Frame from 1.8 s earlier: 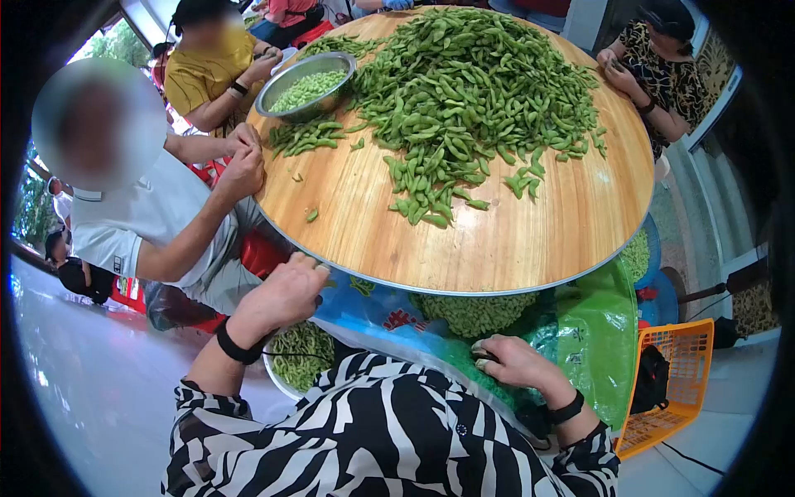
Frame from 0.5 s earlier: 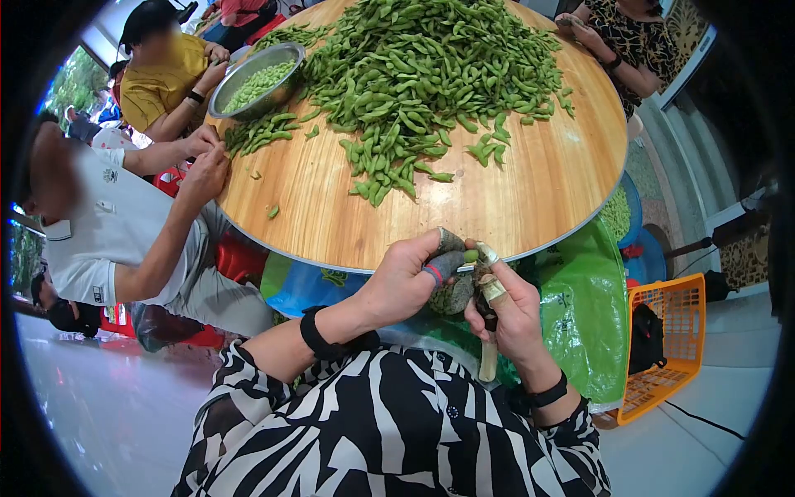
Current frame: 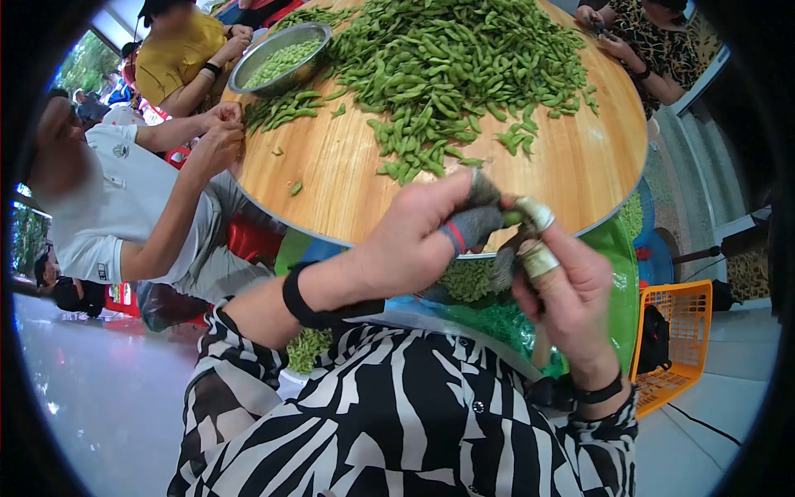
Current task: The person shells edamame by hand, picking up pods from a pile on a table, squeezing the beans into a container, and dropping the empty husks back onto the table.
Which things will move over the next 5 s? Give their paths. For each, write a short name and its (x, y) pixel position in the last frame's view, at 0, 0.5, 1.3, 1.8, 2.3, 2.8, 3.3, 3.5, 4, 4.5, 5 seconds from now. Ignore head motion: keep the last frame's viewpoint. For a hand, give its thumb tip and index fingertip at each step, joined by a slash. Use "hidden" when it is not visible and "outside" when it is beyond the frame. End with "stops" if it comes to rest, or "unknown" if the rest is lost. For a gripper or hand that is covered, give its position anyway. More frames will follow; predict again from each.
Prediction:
small knife with cream handle and black tape: (537, 292) (577, 222) (622, 169) (519, 280) (514, 287) (512, 306) (508, 304) (504, 298) (504, 300) (507, 301) (514, 298)
green edamame pod: (509, 217) (531, 139) (565, 166) (494, 270) hidden hidden hidden hidden hidden hidden hidden
green edamame pod: hidden hidden hidden hidden hidden (441, 161) (477, 214) (485, 229) (492, 226) (498, 223) (500, 224)
left hand: (491, 216)/(500, 209) (503, 125)/(521, 148) (532, 158)/(553, 185) (486, 273)/(489, 282) (382, 246)/(388, 234) (437, 182)/(442, 169) (459, 230)/(461, 211) (469, 229)/(479, 218) (475, 230)/(476, 210) (485, 230)/(485, 209) (494, 232)/(489, 199)
right hand: (529, 254)/(511, 204) (544, 154)/(508, 115) (587, 179)/(569, 144) (503, 289)/(517, 269) (502, 289)/(509, 274) (520, 254)/(497, 255) (508, 251)/(481, 235) (504, 247)/(482, 231) (504, 253)/(482, 240) (511, 250)/(490, 222) (511, 246)/(490, 223)

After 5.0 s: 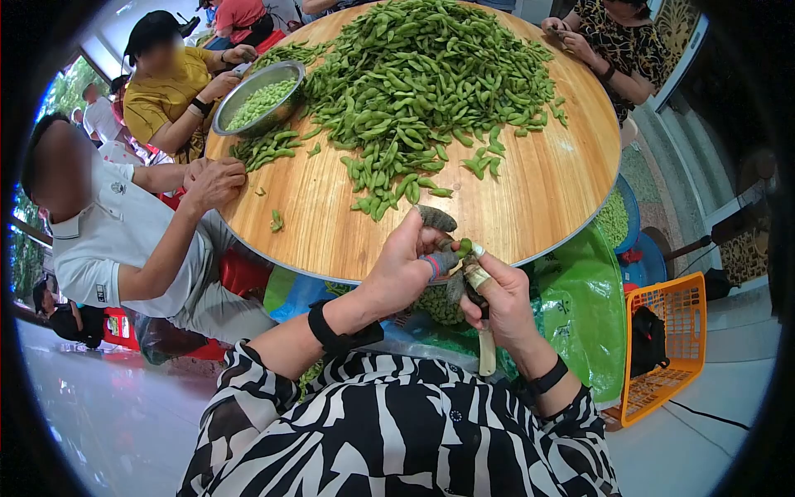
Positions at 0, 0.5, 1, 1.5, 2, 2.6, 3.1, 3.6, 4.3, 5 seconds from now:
small knife with cream handle and black tape: (482, 318) (493, 317) (494, 328) (503, 314) (532, 295) (498, 322) (477, 322) (481, 321) (488, 318) (486, 286)
green edamame pod: (463, 248) (474, 260) (466, 255) (473, 241) (408, 240) hidden hidden hidden hidden hidden
green edamame pod: hidden hidden hidden hidden hidden (365, 203) (410, 233) (458, 247) (453, 255) (455, 276)
left hand: (457, 257)/(451, 226) (460, 249)/(466, 241) (448, 268)/(455, 250) (459, 245)/(465, 237) (397, 245)/(408, 235) (351, 214)/(365, 198) (404, 235)/(407, 229) (449, 253)/(443, 222) (442, 260)/(435, 228) (447, 272)/(448, 254)
right hand: (474, 269)/(454, 249) (482, 285)/(468, 257) (480, 273)/(460, 274) (485, 270)/(471, 263) (515, 268)/(514, 262) (503, 272)/(485, 270) (469, 271)/(445, 252) (478, 272)/(457, 243) (473, 273)/(449, 252) (466, 284)/(468, 269)

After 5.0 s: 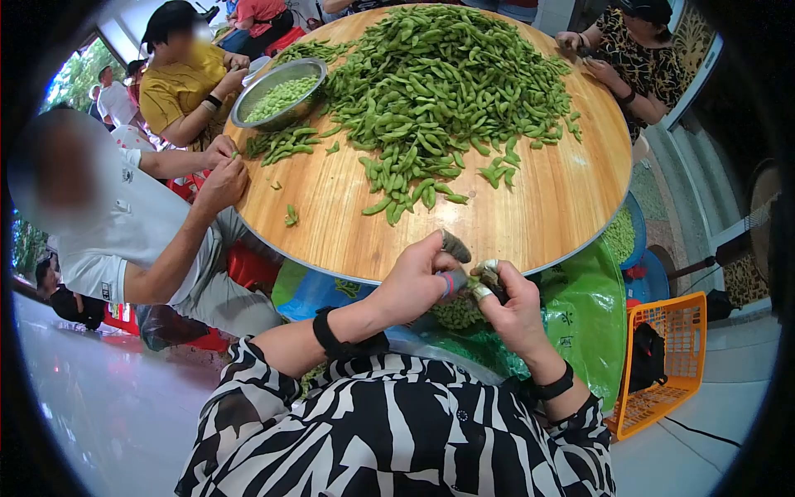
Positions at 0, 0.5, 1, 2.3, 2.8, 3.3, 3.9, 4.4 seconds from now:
small knife with cream handle and black tape: (497, 293) (491, 319) (485, 318) (503, 326) (519, 300) (507, 310) (516, 300) (516, 316)
green edamame pod: (376, 206) (372, 208) (466, 247) (488, 253) (497, 267) (484, 277) (485, 299) hidden
left hand: (460, 277)/(462, 259) (371, 212)/(368, 203) (452, 256)/(453, 240) (468, 259)/(468, 257) (479, 262)/(480, 267) (474, 275)/(475, 278) (474, 300)/(480, 305) (349, 236)/(356, 221)
right hand: (478, 290)/(480, 275) (481, 288)/(464, 277) (483, 270)/(458, 247) (498, 277)/(477, 251) (499, 272)/(503, 260) (485, 283)/(491, 278) (498, 296)/(492, 285) (493, 291)/(488, 290)

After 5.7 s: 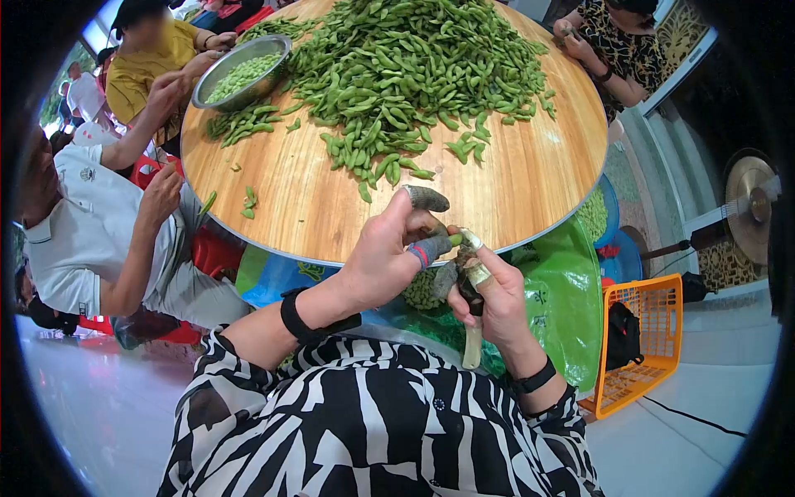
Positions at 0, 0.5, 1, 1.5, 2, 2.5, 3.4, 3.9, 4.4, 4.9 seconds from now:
small knife with cream handle and black tape: (475, 311) (471, 308) (476, 282) (490, 286) (472, 300) (468, 305) (469, 309) (474, 312) (481, 312) (480, 316)
green edamame pod: hidden hidden hidden hidden (359, 159) (342, 178) (452, 234) (457, 237) (463, 247) (464, 249)
left hand: (443, 246)/(441, 204) (439, 247)/(435, 210) (447, 238)/(448, 212) (323, 281)/(328, 274) (357, 163)/(347, 152) (346, 186)/(343, 175) (433, 245)/(433, 232) (440, 248)/(439, 237) (448, 259)/(448, 238) (432, 251)/(456, 235)
right hand: (474, 261)/(450, 233) (465, 260)/(450, 233) (466, 272)/(459, 235) (473, 277)/(468, 267) (457, 277)/(446, 270) (456, 265)/(438, 247) (469, 254)/(444, 229) (474, 258)/(448, 233) (476, 262)/(452, 237) (481, 249)/(454, 248)

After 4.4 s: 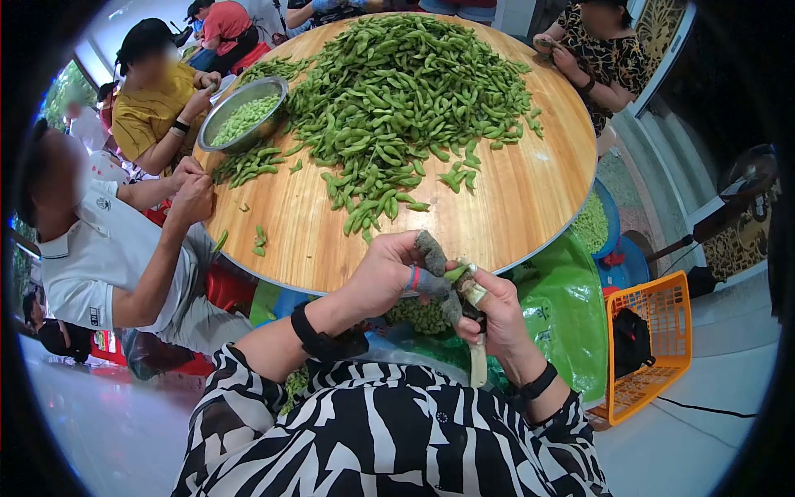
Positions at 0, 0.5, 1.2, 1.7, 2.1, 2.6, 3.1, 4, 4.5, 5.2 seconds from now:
small knife with cream handle and black tape: (477, 331) (476, 334) (475, 330) (465, 314) (485, 346) (456, 336) (463, 336) (472, 335) (482, 329) (478, 335)
green edamame pod: (456, 272) (457, 273) (450, 279) (448, 282) (456, 304) (402, 286) hidden hidden hidden hidden
green edamame pod: hidden hidden hidden hidden hidden hidden (353, 212) (454, 265) (459, 272) (453, 273)
left hand: (442, 284)/(441, 264) (428, 278)/(447, 262) (446, 267)/(447, 267) (441, 279)/(443, 263) (441, 307)/(448, 295) (404, 293)/(403, 269) (331, 232)/(343, 222) (447, 274)/(445, 246) (450, 276)/(450, 246) (436, 281)/(445, 263)
right hand: (468, 284)/(446, 263) (473, 273)/(448, 274) (468, 283)/(451, 265) (459, 303)/(454, 275) (472, 315)/(459, 294) (429, 311)/(409, 285) (441, 306)/(424, 289) (469, 288)/(449, 263) stops

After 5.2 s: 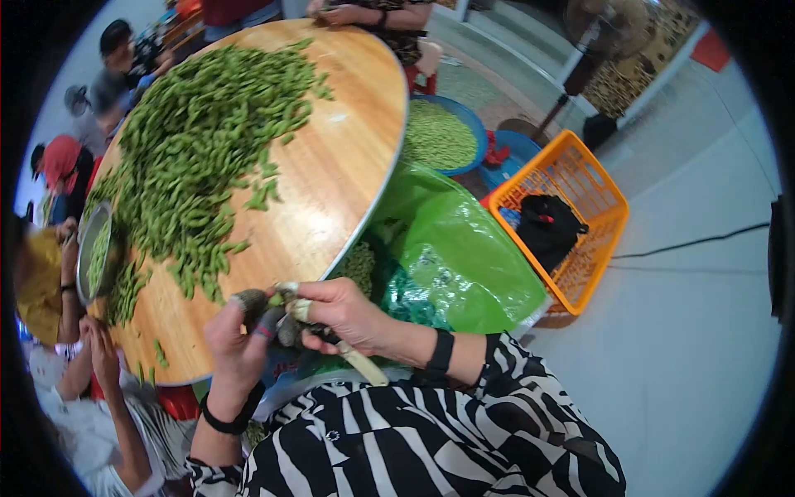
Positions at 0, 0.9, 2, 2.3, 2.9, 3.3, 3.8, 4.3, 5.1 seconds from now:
small knife with cream handle and black tape: (335, 342) (337, 326) (317, 311) (312, 321) (307, 342) (311, 339) (318, 338) (316, 345) (325, 311)
green edamame pod: hidden hidden hidden (196, 255) (259, 290) (263, 296) (270, 296) (265, 306) (275, 310)
left hand: (271, 315)/(264, 297) (275, 305)/(276, 308) (185, 305)/(180, 300) (193, 255)/(185, 252) (257, 299)/(258, 288) (258, 306)/(259, 291) (261, 301)/(266, 289) (259, 318)/(254, 318) (268, 323)/(272, 312)
right hand: (294, 306)/(271, 295) (285, 315)/(287, 308) (273, 287)/(273, 298) (280, 266)/(267, 274) (273, 297)/(257, 282) (281, 306)/(260, 288) (283, 302)/(264, 287) (284, 313)/(264, 299) (298, 303)/(297, 296)

